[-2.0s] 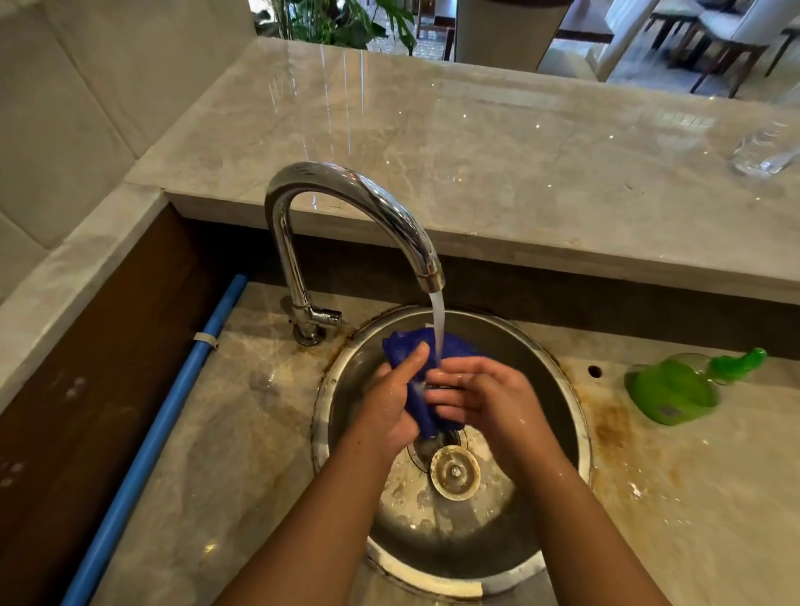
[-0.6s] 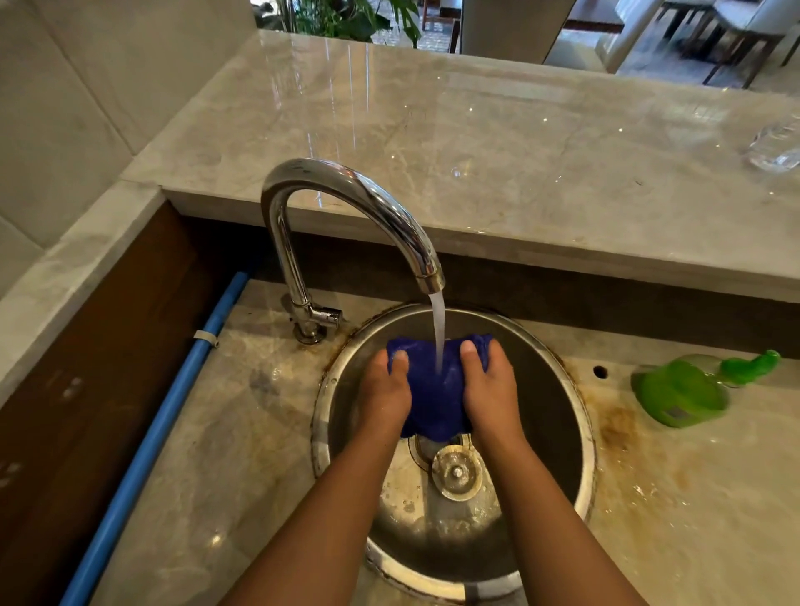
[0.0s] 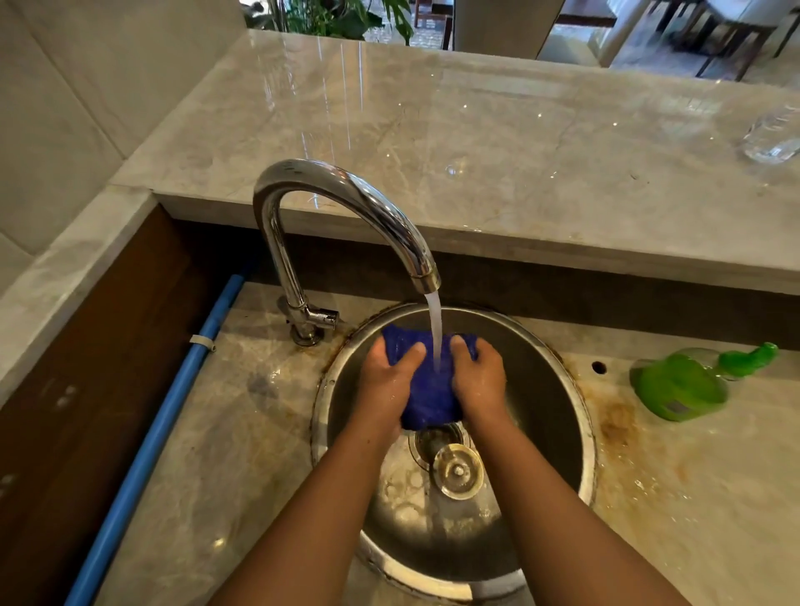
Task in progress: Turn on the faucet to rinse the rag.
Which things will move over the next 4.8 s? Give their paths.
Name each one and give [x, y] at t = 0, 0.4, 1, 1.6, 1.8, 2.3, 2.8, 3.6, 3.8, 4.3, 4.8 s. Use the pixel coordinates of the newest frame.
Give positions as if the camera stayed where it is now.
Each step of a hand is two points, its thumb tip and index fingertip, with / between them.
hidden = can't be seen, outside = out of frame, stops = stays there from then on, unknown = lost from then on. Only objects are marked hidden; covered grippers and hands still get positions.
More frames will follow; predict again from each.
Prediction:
blue rag: [430, 380] [428, 383] [426, 382] [430, 378] [439, 384] [425, 389] [429, 387] [448, 381] [436, 375] [435, 382] [445, 381]
left hand: [422, 344]/[408, 334] [424, 343]/[430, 346] [425, 346]/[439, 351] [431, 347]/[441, 347] [444, 342]/[443, 336] [423, 356]/[435, 358] [429, 352]/[453, 364] [458, 350]/[453, 340] [428, 329]/[430, 331] [428, 341]/[426, 343] [450, 346]/[451, 338]
right hand: [453, 334]/[449, 344] [438, 341]/[432, 352] [435, 340]/[428, 353] [438, 338]/[428, 352] [448, 357]/[440, 367] [441, 345]/[431, 358] [428, 341]/[428, 362] [461, 338]/[453, 352] [459, 327]/[447, 343] [462, 339]/[451, 355] [459, 339]/[453, 349]

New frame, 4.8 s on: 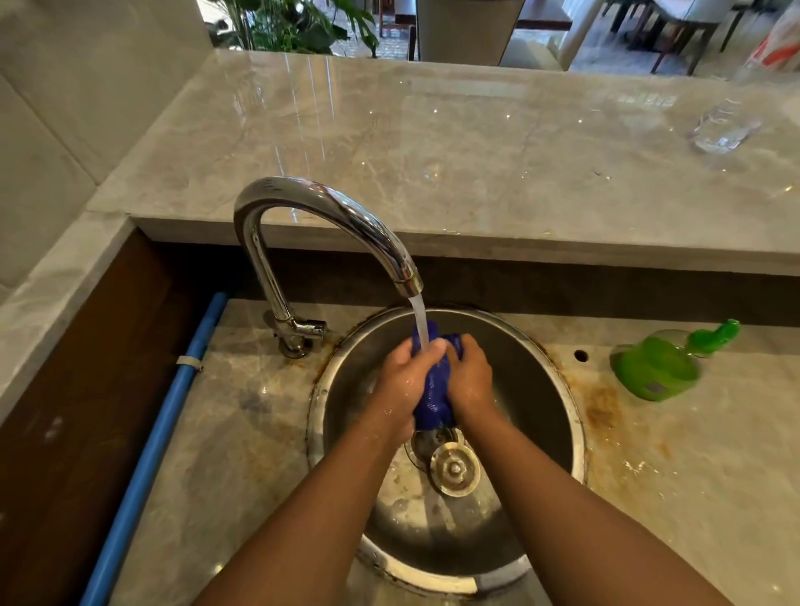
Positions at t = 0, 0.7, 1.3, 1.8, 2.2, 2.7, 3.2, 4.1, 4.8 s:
blue rag: [435, 381] [440, 381] [424, 380] [438, 383] [412, 380] [416, 388] [433, 387] [420, 381] [438, 379]
left hand: [438, 347]/[438, 339] [433, 341]/[434, 338] [422, 345]/[428, 338] [428, 338]/[438, 339] [407, 336]/[434, 349] [402, 340]/[415, 348] [406, 340]/[418, 343] [409, 336]/[428, 337] [430, 333]/[441, 332]
right hand: [445, 340]/[440, 350] [469, 341]/[459, 350] [447, 340]/[439, 353] [437, 342]/[430, 354] [414, 327]/[411, 348] [425, 343]/[424, 360] [462, 341]/[455, 355] [436, 327]/[427, 349] [450, 332]/[439, 350]

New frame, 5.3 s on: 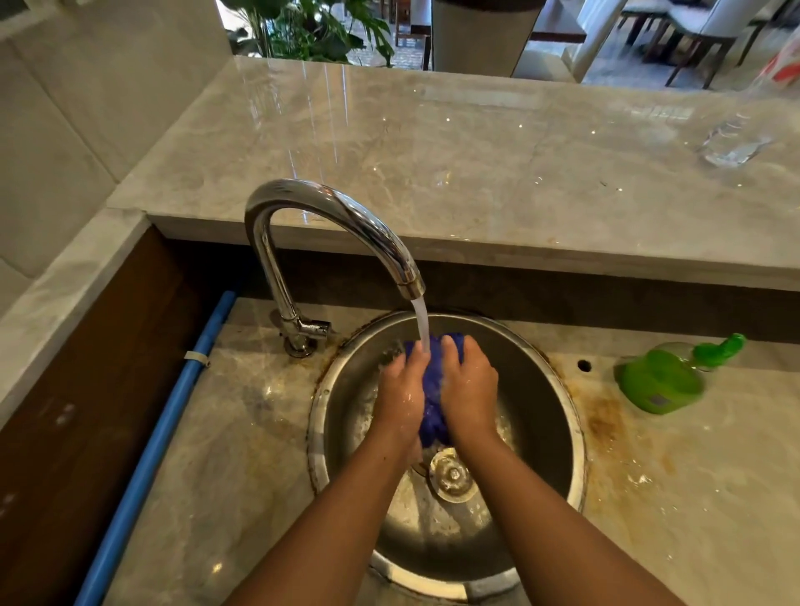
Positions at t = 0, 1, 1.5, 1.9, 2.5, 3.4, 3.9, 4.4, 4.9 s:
blue rag: [432, 389] [418, 373] [416, 387] [431, 380] [422, 379] [428, 392] [436, 390] [429, 387] [419, 384]
left hand: [425, 344]/[439, 345] [410, 326]/[428, 336] [400, 333]/[412, 340] [423, 342]/[434, 339] [411, 342]/[429, 342] [438, 362]/[441, 361] [390, 359]/[408, 363] [395, 358]/[407, 363] [407, 357]/[395, 338]
right hand: [447, 336]/[437, 354] [426, 328]/[418, 345] [440, 340]/[431, 360] [442, 320]/[432, 340] [435, 321]/[426, 342] [433, 351]/[415, 360] [441, 366]/[436, 358] [443, 367]/[432, 346] [436, 378]/[431, 353]

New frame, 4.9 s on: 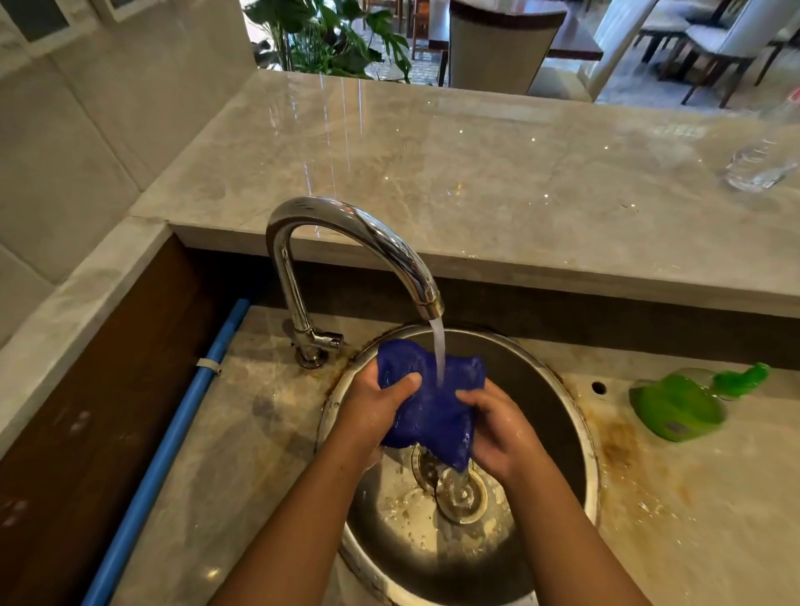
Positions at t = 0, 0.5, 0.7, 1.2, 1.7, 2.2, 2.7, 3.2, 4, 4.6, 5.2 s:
blue rag: [431, 402] [421, 406] [431, 407] [443, 400] [439, 395] [430, 407] [423, 388] [433, 401] [436, 403] [440, 405] [417, 402]
left hand: [419, 375]/[408, 354] [424, 361]/[417, 352] [406, 368]/[407, 358] [433, 375]/[455, 396] [418, 350]/[423, 361] [424, 360]/[429, 357] [413, 359]/[426, 370] [433, 372]/[422, 364] [414, 361]/[415, 367] [415, 353]/[417, 362] [409, 361]/[423, 374]
right hand: [448, 397]/[444, 371] [441, 383]/[421, 383] [459, 367]/[455, 360] [453, 342]/[442, 335] [473, 359]/[470, 363] [447, 383]/[439, 371] [425, 362]/[430, 375] [460, 355]/[449, 359] [459, 358]/[446, 355] [471, 364]/[459, 363] [427, 351]/[415, 368]

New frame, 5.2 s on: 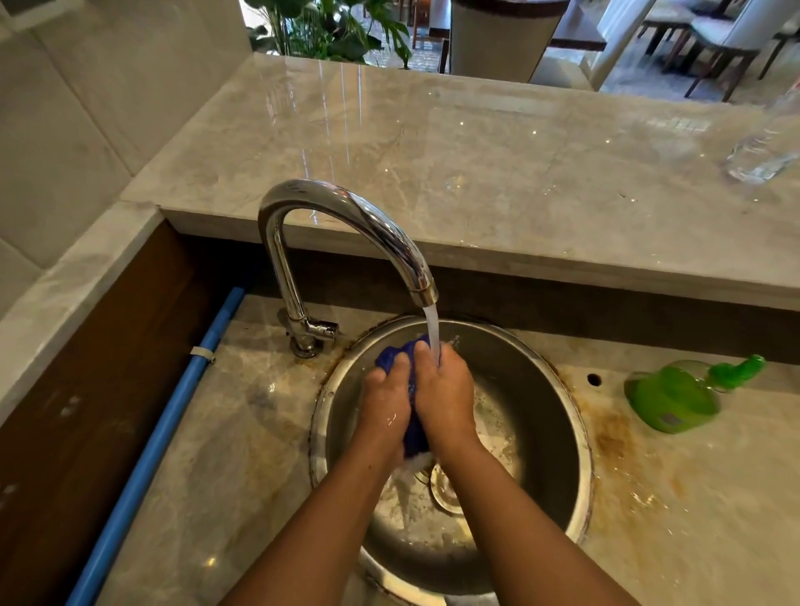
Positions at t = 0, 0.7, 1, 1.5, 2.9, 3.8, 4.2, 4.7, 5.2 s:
blue rag: [411, 391] [420, 374] [412, 370] [424, 374] [423, 366] [424, 367] [418, 360] [441, 366] [433, 359]
left hand: [404, 350]/[418, 364] [415, 354]/[432, 368] [408, 344]/[421, 364] [416, 352]/[432, 367] [421, 345]/[444, 363] [423, 343]/[444, 365] [411, 334]/[431, 359] [416, 338]/[434, 358] [413, 330]/[432, 353]
right hand: [423, 340]/[410, 357] [429, 341]/[424, 361] [423, 350]/[416, 369] [431, 351]/[424, 365] [433, 339]/[428, 356] [429, 345]/[425, 363] [420, 347]/[417, 363] [429, 349]/[425, 364] [430, 344]/[417, 359]

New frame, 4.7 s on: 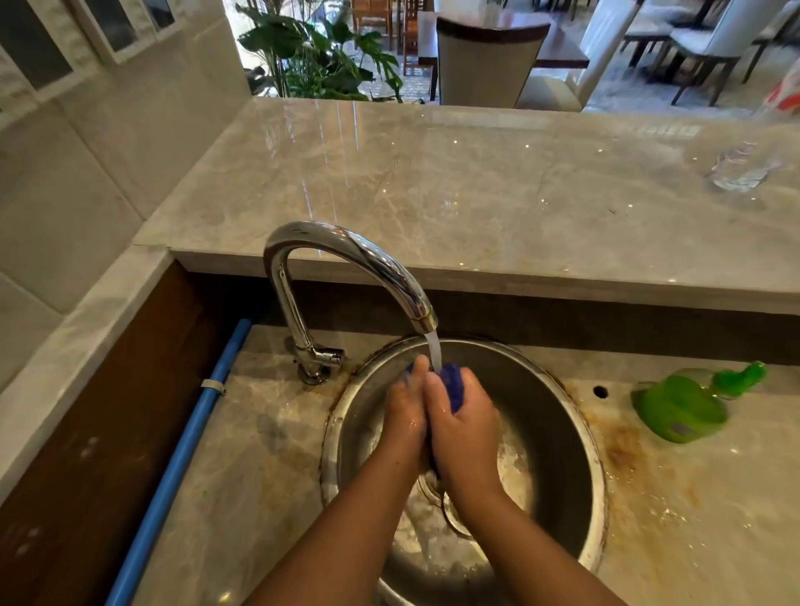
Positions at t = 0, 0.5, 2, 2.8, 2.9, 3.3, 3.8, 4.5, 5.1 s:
blue rag: [446, 387] [437, 380] [445, 385] [429, 410] [417, 394] [431, 406] [436, 403] [414, 377] [437, 407]
left hand: [420, 360]/[439, 379] [417, 353]/[436, 374] [420, 363]/[443, 382] [414, 358]/[420, 376] [411, 358]/[427, 378] [410, 352]/[411, 364] [419, 353]/[419, 362] [418, 367]/[439, 382] [430, 365]/[435, 374]
right hand: [433, 371]/[430, 386] [434, 366]/[422, 382] [431, 370]/[426, 387] [448, 364]/[437, 381] [424, 370]/[415, 380] [463, 360]/[449, 375] [467, 358]/[456, 368] [423, 356]/[418, 365] [455, 352]/[444, 367]

